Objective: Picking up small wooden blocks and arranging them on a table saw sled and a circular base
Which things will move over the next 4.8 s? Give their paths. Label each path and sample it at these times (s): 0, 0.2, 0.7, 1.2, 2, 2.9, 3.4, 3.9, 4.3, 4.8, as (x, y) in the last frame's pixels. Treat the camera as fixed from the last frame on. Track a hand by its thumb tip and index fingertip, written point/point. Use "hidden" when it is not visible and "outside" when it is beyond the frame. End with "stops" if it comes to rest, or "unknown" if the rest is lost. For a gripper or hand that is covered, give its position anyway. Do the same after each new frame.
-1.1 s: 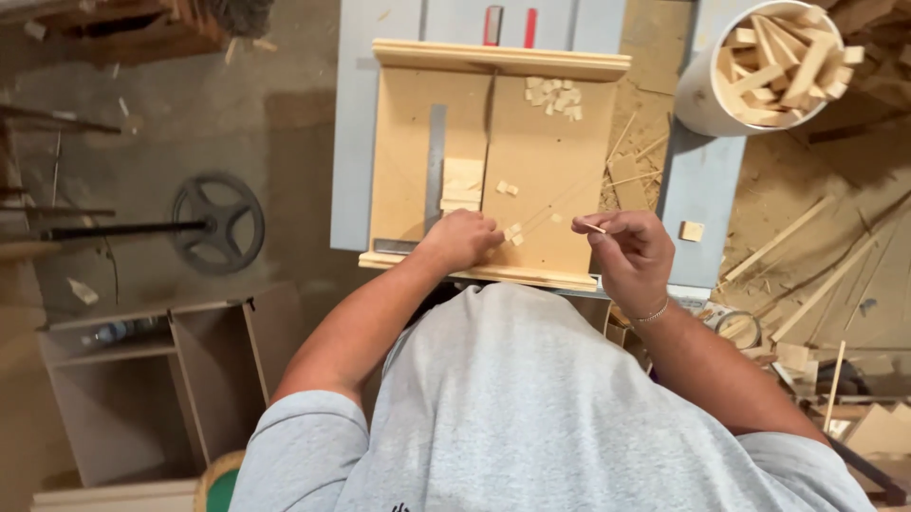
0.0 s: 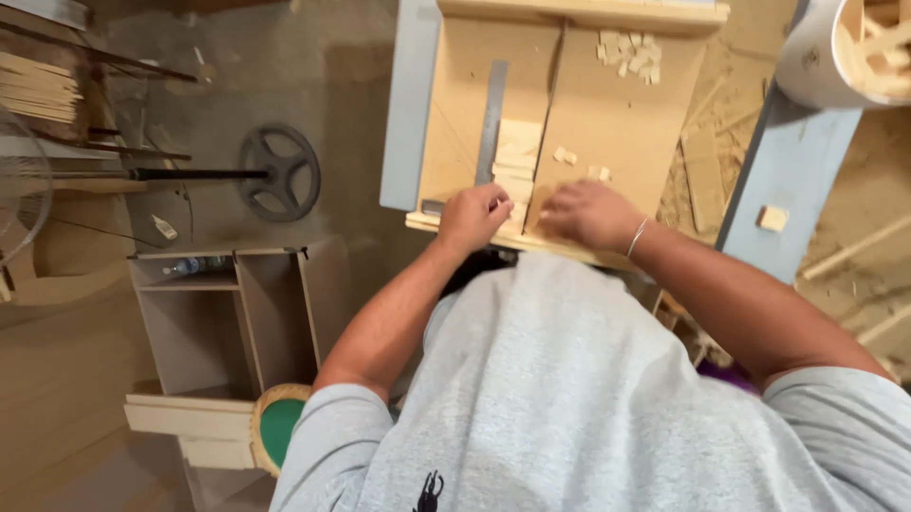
bunch of small wooden blocks: (629, 55) (629, 55) (629, 55) (629, 55) hidden (618, 76) (619, 94) (619, 110) (630, 120) (646, 133)
left hand: (509, 205)/(507, 200) (488, 203)/(483, 202) (468, 197)/(456, 192) (469, 196)/(456, 194) (463, 194)/(455, 191) (468, 194)/(459, 194) (468, 197)/(458, 196) (469, 197)/(461, 196) (469, 197)/(459, 196) (513, 191)/(508, 187)
right hand: (545, 229)/(544, 224) (527, 234)/(524, 231) (525, 234)/(534, 231) (547, 190)/(549, 156) (579, 89)/(600, 36) (615, 75)/(635, 45) (574, 111)/(588, 61) (591, 106)/(635, 57) (590, 135)/(605, 139) (695, 62)/(679, 96)

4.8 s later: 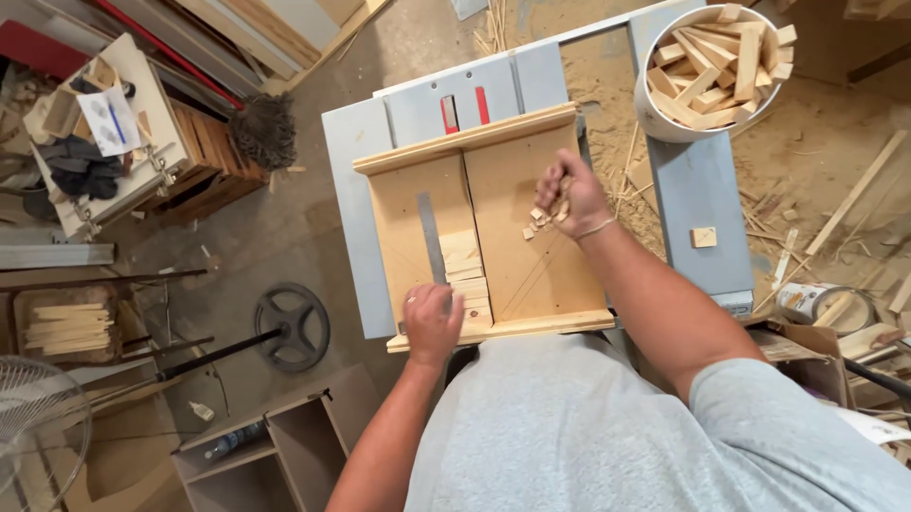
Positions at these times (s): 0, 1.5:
left hand: (461, 294)/(456, 293) (563, 233)/(555, 229)
right hand: (556, 149)/(558, 177) (561, 265)/(563, 266)

